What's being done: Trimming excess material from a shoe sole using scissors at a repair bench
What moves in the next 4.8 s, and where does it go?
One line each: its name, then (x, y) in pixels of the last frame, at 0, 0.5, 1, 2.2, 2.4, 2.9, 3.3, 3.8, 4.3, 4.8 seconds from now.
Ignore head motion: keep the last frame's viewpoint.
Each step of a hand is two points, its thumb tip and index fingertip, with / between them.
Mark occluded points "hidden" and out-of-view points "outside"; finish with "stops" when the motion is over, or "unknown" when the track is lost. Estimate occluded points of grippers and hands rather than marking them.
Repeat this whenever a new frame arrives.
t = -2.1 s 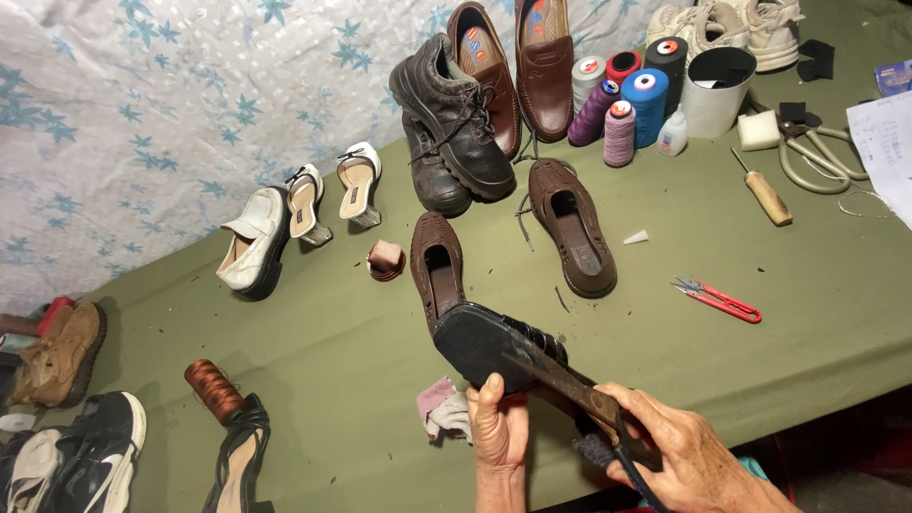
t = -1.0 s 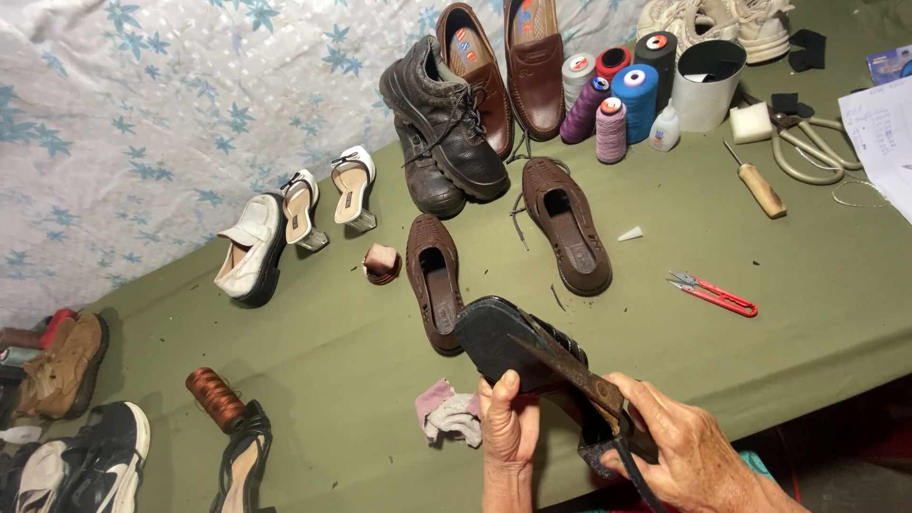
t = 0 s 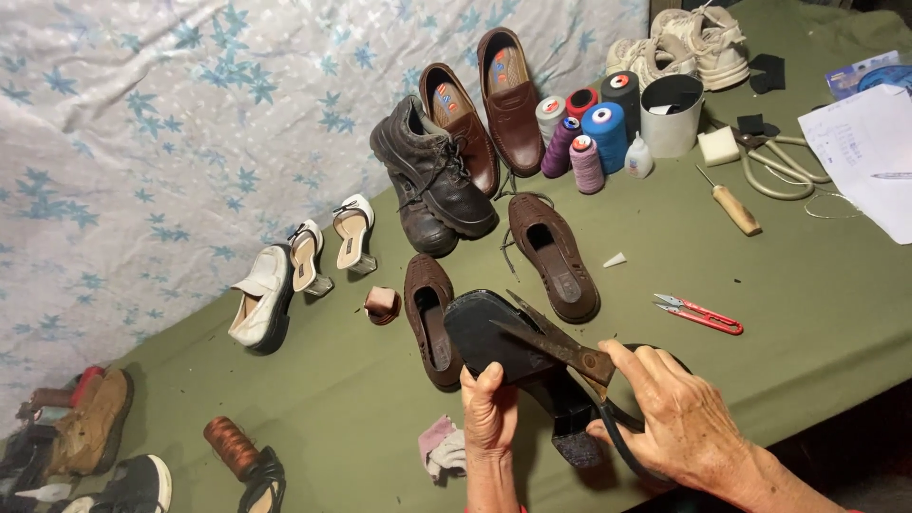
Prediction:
black block-heeled sandal: (524, 365) (528, 369) (531, 374) (532, 387) (533, 391) (545, 397) (542, 392) (533, 390) (529, 390) (523, 389)
large rusty scissors: (590, 363) (592, 365) (588, 374) (602, 386) (602, 388) (605, 410) (596, 411) (586, 413) stops
left hand: (499, 366)/(483, 332) (501, 367)/(476, 351) (504, 373)/(479, 351) (503, 383)/(486, 365) (501, 380)/(489, 358) (516, 380)/(503, 363) (512, 384)/(498, 368) (510, 388)/(499, 363) (509, 396)/(493, 366) (507, 398)/(485, 362)
right hand: (587, 426)/(604, 346) (594, 426)/(610, 347) (590, 437)/(599, 362) (605, 451)/(620, 372) (608, 451)/(620, 372) (618, 461)/(586, 409) (600, 465)/(587, 406) (591, 471)/(588, 408) (592, 477)/(589, 407) (584, 475)/(588, 406)

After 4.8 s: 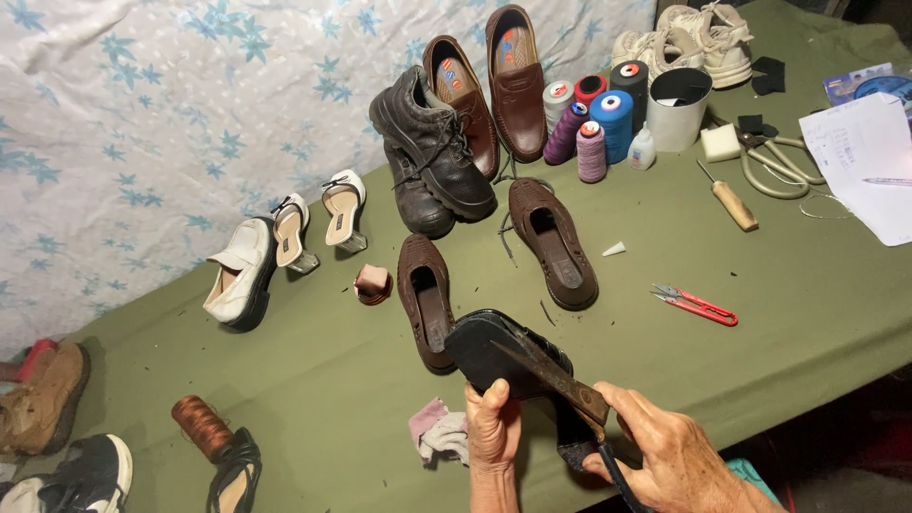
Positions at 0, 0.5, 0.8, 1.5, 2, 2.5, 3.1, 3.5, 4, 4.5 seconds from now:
black block-heeled sandal: (524, 373) (524, 375) (527, 376) (538, 383) (532, 373) (526, 368) (539, 380) (540, 386) (544, 393) (532, 408)
large rusty scissors: (587, 403) (588, 402) (587, 401) (605, 400) (612, 403) (609, 397) (641, 339) (620, 335) (618, 338) (593, 334)
left hand: (509, 381)/(486, 345) (506, 385)/(481, 353) (510, 385)/(488, 347) (512, 381)/(500, 346) (503, 374)/(476, 355) (502, 370)/(478, 352) (518, 372)/(506, 345) (529, 375)/(526, 353) (530, 384)/(526, 362) (534, 419)/(515, 419)
right hand: (587, 459)/(593, 390) (587, 454)/(593, 392) (589, 467)/(593, 384) (600, 436)/(590, 396) (607, 457)/(619, 386) (605, 455)/(619, 388) (633, 387)/(656, 337) (619, 374)/(641, 324) (613, 363)/(615, 338) (621, 367)/(609, 324)

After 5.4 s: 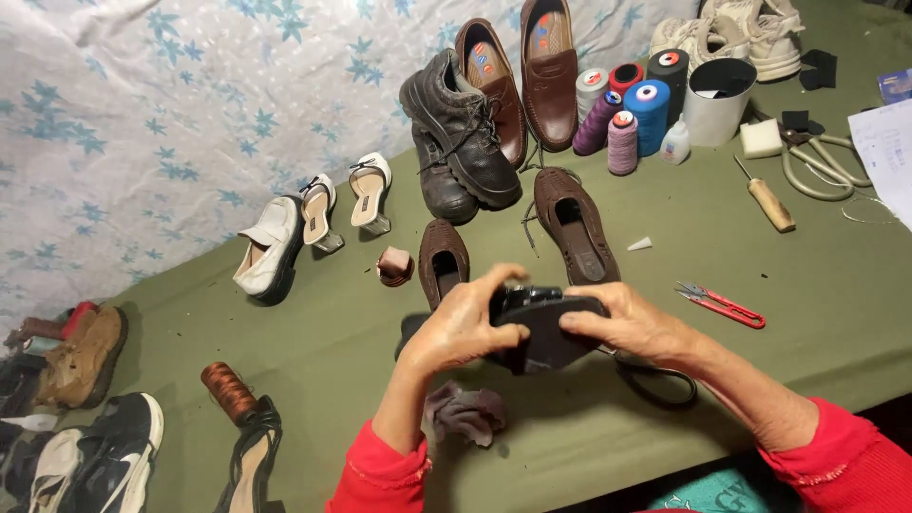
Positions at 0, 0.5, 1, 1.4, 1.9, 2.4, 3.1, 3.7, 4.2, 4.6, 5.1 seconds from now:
black block-heeled sandal: (524, 325) (505, 294) (478, 311) (479, 315) (476, 320) (472, 316) (462, 315) stops
large rusty scissors: (636, 370) (636, 370) (636, 370) (612, 350) (622, 355) (629, 374) (612, 400) (620, 392) (612, 396) (604, 396) (603, 401)
left hand: (521, 333)/(520, 278) (540, 349)/(521, 305) (497, 351)/(478, 324) (486, 352)/(482, 332) (480, 359)/(488, 335) (479, 359)/(486, 333) (484, 358)/(478, 330) (486, 355)/(479, 331) (483, 354)/(476, 327) (491, 360)/(479, 332) (496, 362)/(480, 334)
right hand: (563, 320)/(577, 331) (571, 296)/(559, 299) (601, 365)/(600, 331) (672, 369)/(650, 343) (659, 395)/(648, 350) (645, 441)/(627, 357) (613, 464)/(631, 373) (623, 455)/(639, 365) (621, 459)/(633, 368) (623, 477)/(617, 377) (613, 476)/(618, 377)

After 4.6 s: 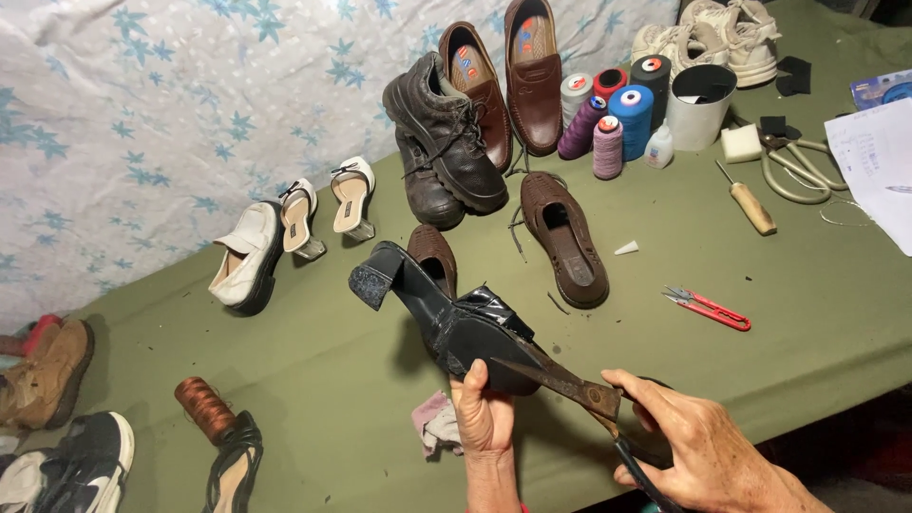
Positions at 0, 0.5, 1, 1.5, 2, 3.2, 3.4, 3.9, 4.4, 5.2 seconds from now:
right hand: (617, 478)/(608, 377) (607, 478)/(609, 377) (605, 485)/(612, 381) (601, 475)/(610, 390) (603, 476)/(614, 391) (602, 466)/(613, 377) (601, 467)/(612, 381) (602, 460)/(609, 390) (599, 465)/(607, 383) (606, 463)/(603, 389)

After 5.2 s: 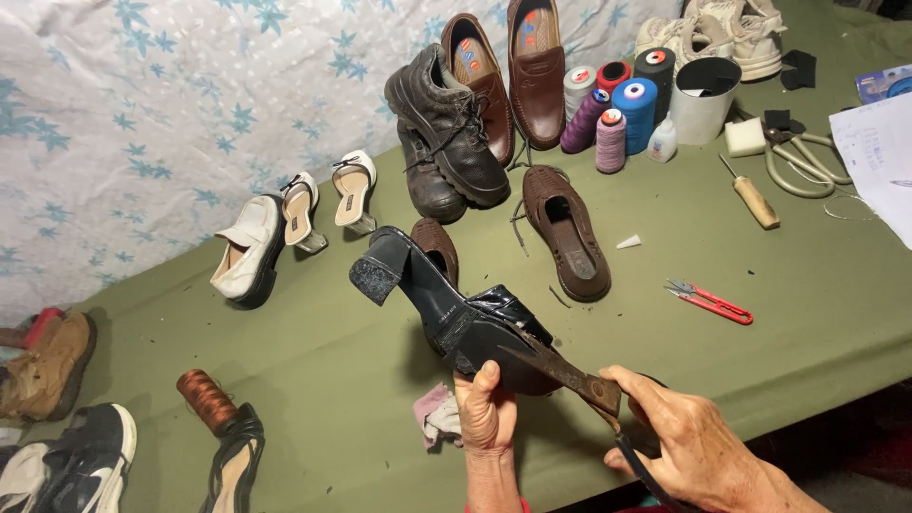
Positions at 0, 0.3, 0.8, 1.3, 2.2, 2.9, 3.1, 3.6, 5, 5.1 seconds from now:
black block-heeled sandal: (460, 313) (455, 313) (463, 315) (457, 310) (464, 313) (523, 317) (522, 318) (520, 321) (511, 325) (518, 323)
large rusty scissors: (600, 392) (606, 392) (622, 391) (619, 389) (624, 386) (647, 321) (647, 327) (645, 327) (621, 330) (617, 334)
left hand: (494, 364)/(470, 333) (487, 361)/(469, 332) (484, 358)/(464, 333) (481, 355)/(464, 327) (488, 353)/(468, 326) (562, 355)/(543, 327) (560, 357)/(542, 329) (554, 358)/(533, 333) (529, 372)/(512, 343) (537, 369)/(520, 341)
right hand: (607, 453)/(605, 380) (609, 460)/(615, 376) (620, 454)/(635, 373) (614, 451)/(634, 371) (626, 447)/(633, 372) (612, 354)/(617, 317) (612, 359)/(617, 321) (605, 362)/(612, 324) (596, 386)/(584, 341) (589, 389)/(582, 339)

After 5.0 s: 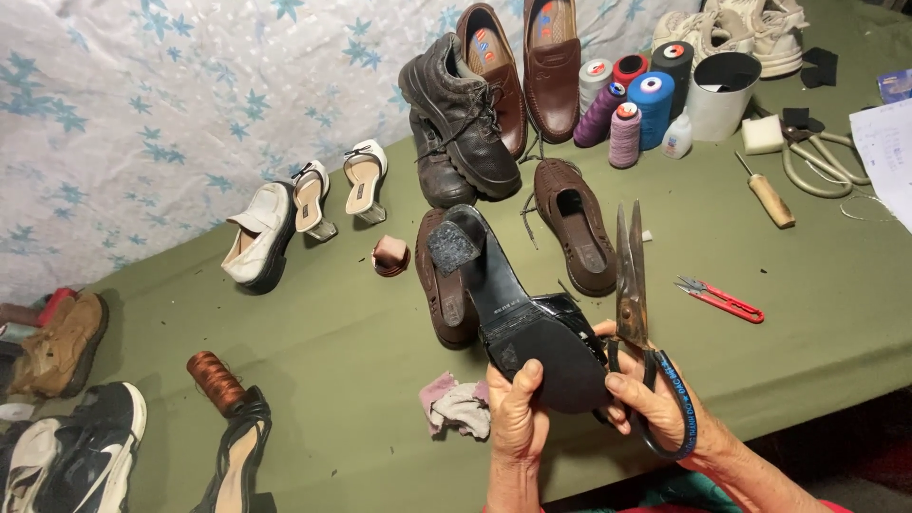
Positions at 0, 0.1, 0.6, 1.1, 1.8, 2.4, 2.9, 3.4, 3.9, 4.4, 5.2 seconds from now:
black block-heeled sandal: (522, 316) (529, 315) (534, 316) (527, 309) (526, 305) (477, 306) (474, 309) (471, 305) (465, 305) (482, 308) (471, 308)
large rusty scissors: (633, 325) (628, 329) (636, 325) (631, 320) (633, 313) (638, 377) (626, 387) (623, 386) (621, 387) (627, 386) (630, 394)
left hand: (538, 364)/(521, 336) (547, 361)/(530, 333) (568, 371)/(548, 333) (546, 357)/(538, 325) (533, 340)/(519, 330) (495, 354)/(487, 328) (496, 354)/(488, 324) (486, 349)/(480, 322) (483, 347)/(475, 318) (486, 342)/(500, 319) (483, 347)/(483, 323)
right hand: (606, 380)/(595, 335) (599, 383)/(593, 333) (602, 375)/(604, 329) (592, 369)/(597, 326) (593, 368)/(591, 318) (620, 435)/(638, 356) (612, 433)/(639, 359) (612, 435)/(636, 363) (612, 436)/(633, 361) (616, 439)/(641, 359) (623, 444)/(645, 367)

